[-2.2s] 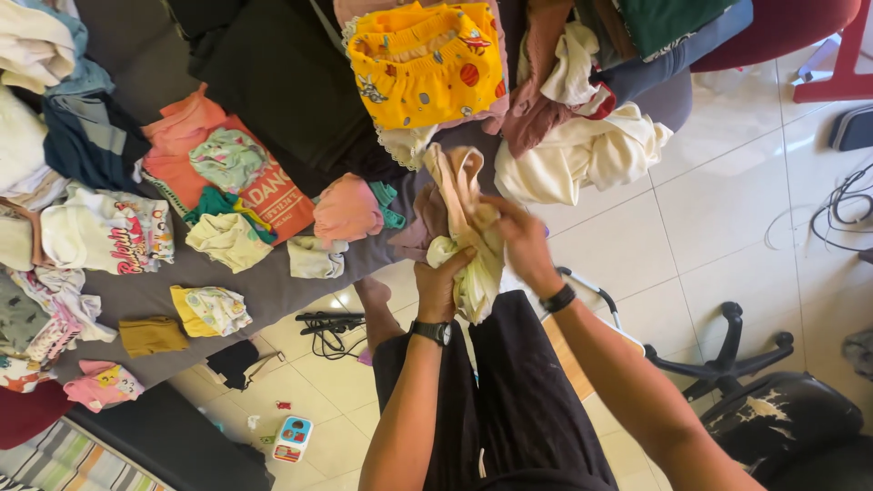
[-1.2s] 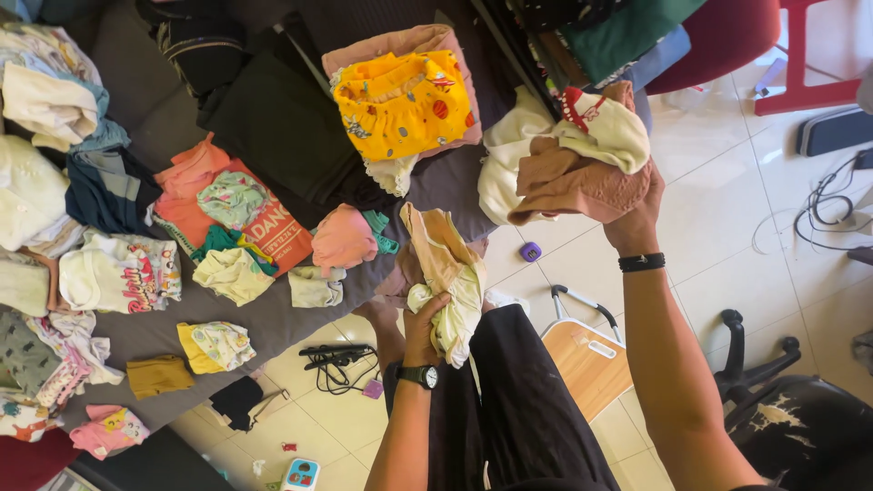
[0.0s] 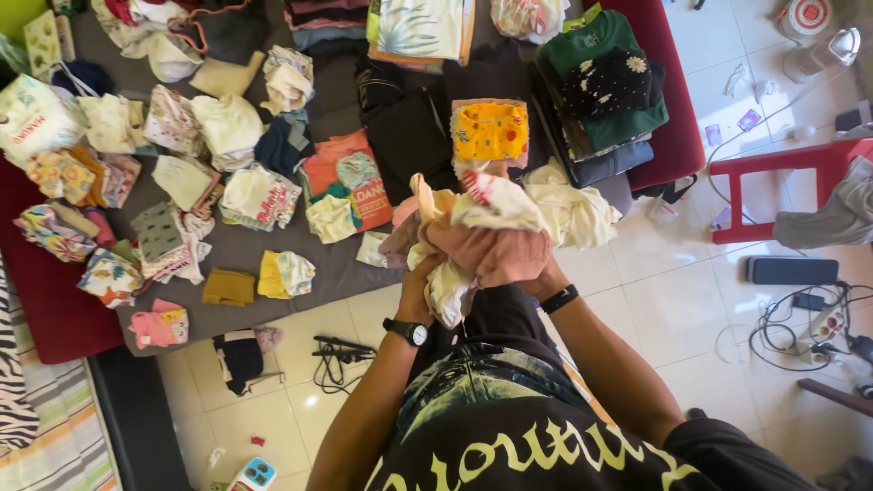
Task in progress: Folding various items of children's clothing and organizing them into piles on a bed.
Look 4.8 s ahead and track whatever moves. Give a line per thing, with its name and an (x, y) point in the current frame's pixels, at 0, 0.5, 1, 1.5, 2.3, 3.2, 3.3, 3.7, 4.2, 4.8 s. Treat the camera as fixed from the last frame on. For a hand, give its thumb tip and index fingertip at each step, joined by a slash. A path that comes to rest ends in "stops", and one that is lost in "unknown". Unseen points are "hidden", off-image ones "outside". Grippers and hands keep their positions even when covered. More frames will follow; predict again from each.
cream and tan buttoned dress: (443, 259) (411, 305) (497, 211) (531, 129) (540, 107) (546, 99) (555, 99) (565, 99) (422, 309) outside
purple garment: (400, 241) (370, 278) (449, 184) (482, 123) (491, 99) (497, 90) (503, 92) (519, 112) (381, 342) outside
dusty pink and white clothes bundle: (494, 229) (465, 284) (544, 202) (621, 125) (645, 93) (684, 137) (684, 137) (684, 137) (684, 137) hidden
black daisy-print garment: (604, 85) (604, 85) (604, 85) (604, 85) (604, 85) (640, 48) (636, 46) (630, 35) (437, 232) (331, 436)
left hand: (442, 256)/(447, 249) (419, 291)/(423, 278) (501, 199)/(500, 192) (528, 132)/(526, 137) (532, 113)/(527, 116) (545, 111)/(534, 110) (550, 114)/(535, 110) (564, 137)/(542, 111) (411, 309)/(415, 299) outside
right hand: (510, 234)/(495, 222) (476, 296)/(461, 276) (542, 213)/(542, 196) (643, 120)/(641, 110) (676, 89)/(688, 90) (638, 75)/(660, 58) (638, 71)/(652, 57) (631, 61)/(631, 61) (456, 207)/(458, 187) (328, 389)/(330, 381)

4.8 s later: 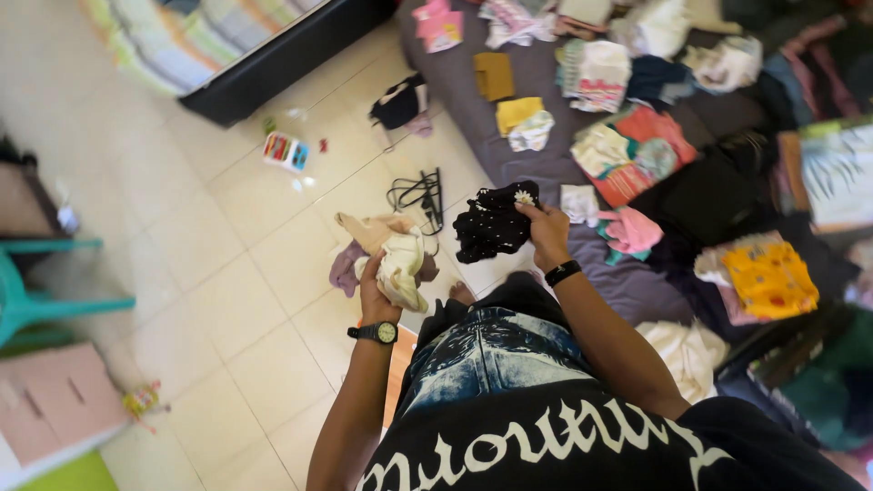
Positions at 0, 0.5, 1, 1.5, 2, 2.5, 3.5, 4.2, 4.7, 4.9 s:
cream and tan buttoned dress: (393, 255) (357, 232) (312, 124) (238, 56) outside outside outside stops
purple garment: (346, 267) (311, 251) (268, 143) (195, 74) (95, 14) outside outside stops
black daisy-print garment: (494, 222) (482, 130) (420, 54) outside outside outside outside outside outside outside
left hand: (381, 252)/(395, 245) (325, 219)/(335, 212) (273, 83)/(285, 80) outside/(192, 0) outside outside outside outside outside outside
right hand: (522, 206)/(523, 205) (491, 114)/(491, 108) (425, 26)/(423, 23) outside outside outside outside outside outside outside

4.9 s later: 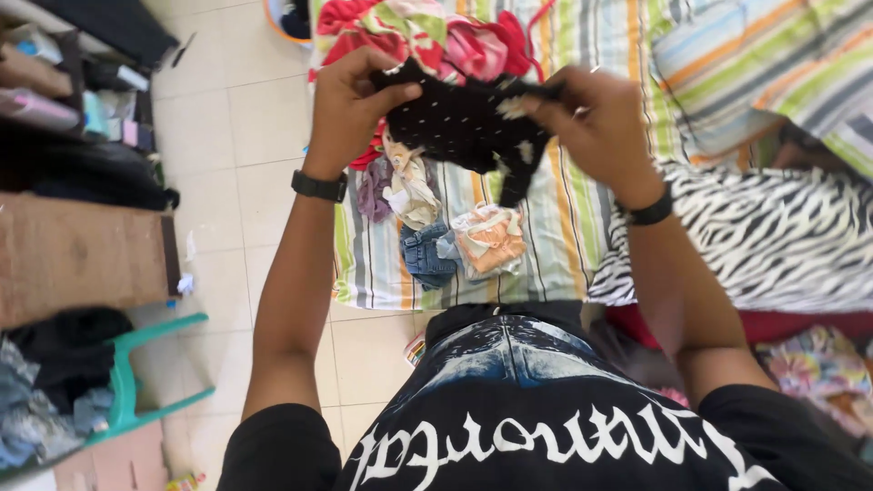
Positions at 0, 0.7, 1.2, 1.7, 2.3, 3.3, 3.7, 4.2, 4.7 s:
black daisy-print garment: (471, 125) (549, 111) (640, 132) (598, 84) (521, 113) (503, 147) (513, 76) (517, 136) (519, 131)
left hand: (416, 91)/(402, 79) (550, 60)/(554, 37) (608, 139)/(595, 129) (495, 144)/(498, 128) (442, 123)/(446, 111) (471, 202)/(471, 195) (445, 124)/(438, 115) (490, 202)/(492, 194) (481, 171)/(479, 165)
right hand: (532, 104)/(540, 104) (567, 117)/(565, 122) (646, 83)/(638, 100) (720, 29)/(714, 44) (610, 42)/(612, 52) (577, 163)/(580, 167) (591, 60)/(595, 64) (589, 135)/(593, 140) (590, 125)/(596, 127)

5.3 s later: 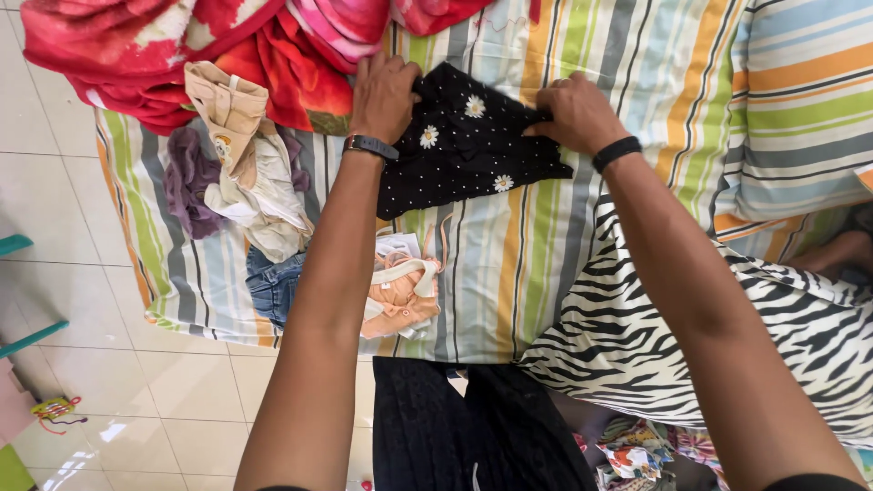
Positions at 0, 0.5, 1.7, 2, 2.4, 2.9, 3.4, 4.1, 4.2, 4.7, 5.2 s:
black daisy-print garment: (464, 147) (463, 161) (463, 151) (418, 165) (424, 177) (416, 176) (415, 183) (423, 322) (397, 313) (389, 298) (385, 294)
left hand: (418, 95)/(418, 64) (356, 151)/(359, 146) (477, 198)/(454, 147) (381, 181)/(387, 145) (412, 177)/(394, 166) (370, 155)/(361, 153) (400, 208)/(440, 207) (398, 318)/(399, 305) (371, 310)/(375, 306) (356, 328)/(337, 320) (400, 325)/(378, 296)
right hand: (529, 132)/(539, 106) (568, 115)/(574, 111) (551, 121)/(558, 105) (451, 167)/(463, 131) (447, 185)/(451, 150) (429, 174)/(459, 127) (438, 174)/(453, 161) (418, 306)/(433, 293) (388, 298)/(404, 284) (406, 312)/(422, 285) (398, 279)/(400, 260)

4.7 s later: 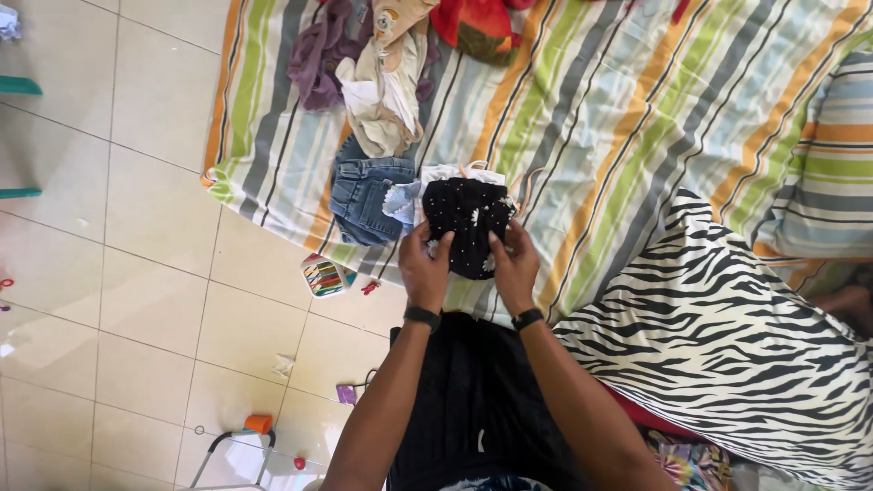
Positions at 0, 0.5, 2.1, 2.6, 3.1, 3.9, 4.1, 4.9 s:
cream and tan buttoned dress: (386, 75) (386, 75) (737, 49) outside outside outside (720, 152) outside
left hand: (448, 232)/(427, 221) (484, 244)/(477, 209) unknown
right hand: (492, 236)/(510, 217) (502, 198)/(511, 180) outside outside unknown

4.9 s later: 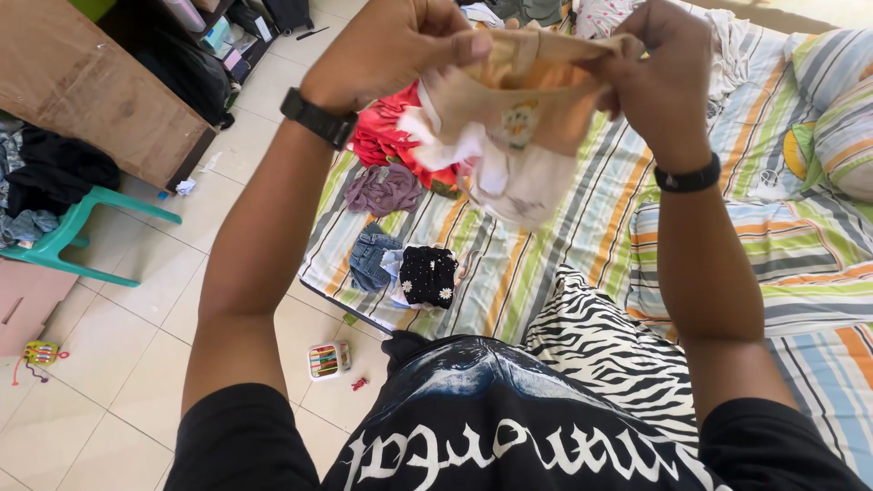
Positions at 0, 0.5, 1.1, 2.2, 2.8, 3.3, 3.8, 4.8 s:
cream and tan buttoned dress: (507, 120) (484, 157) (526, 129) (485, 122) (484, 210) (516, 113) (513, 162) (512, 221)
left hand: (482, 61)/(470, 65) (499, 16)/(498, 21) (482, 106)/(476, 88) (525, 109)/(531, 96) (450, 232)/(449, 219) (463, 120)/(469, 112) (479, 198)/(485, 191) (488, 262)/(488, 248)
right hand: (582, 54)/(609, 58) (520, 100)/(548, 11) (604, 41)/(592, 20) (521, 197)/(519, 203) (532, 252)/(527, 259) (578, 105)/(575, 113) (586, 195)/(584, 201) (563, 256)/(575, 256)

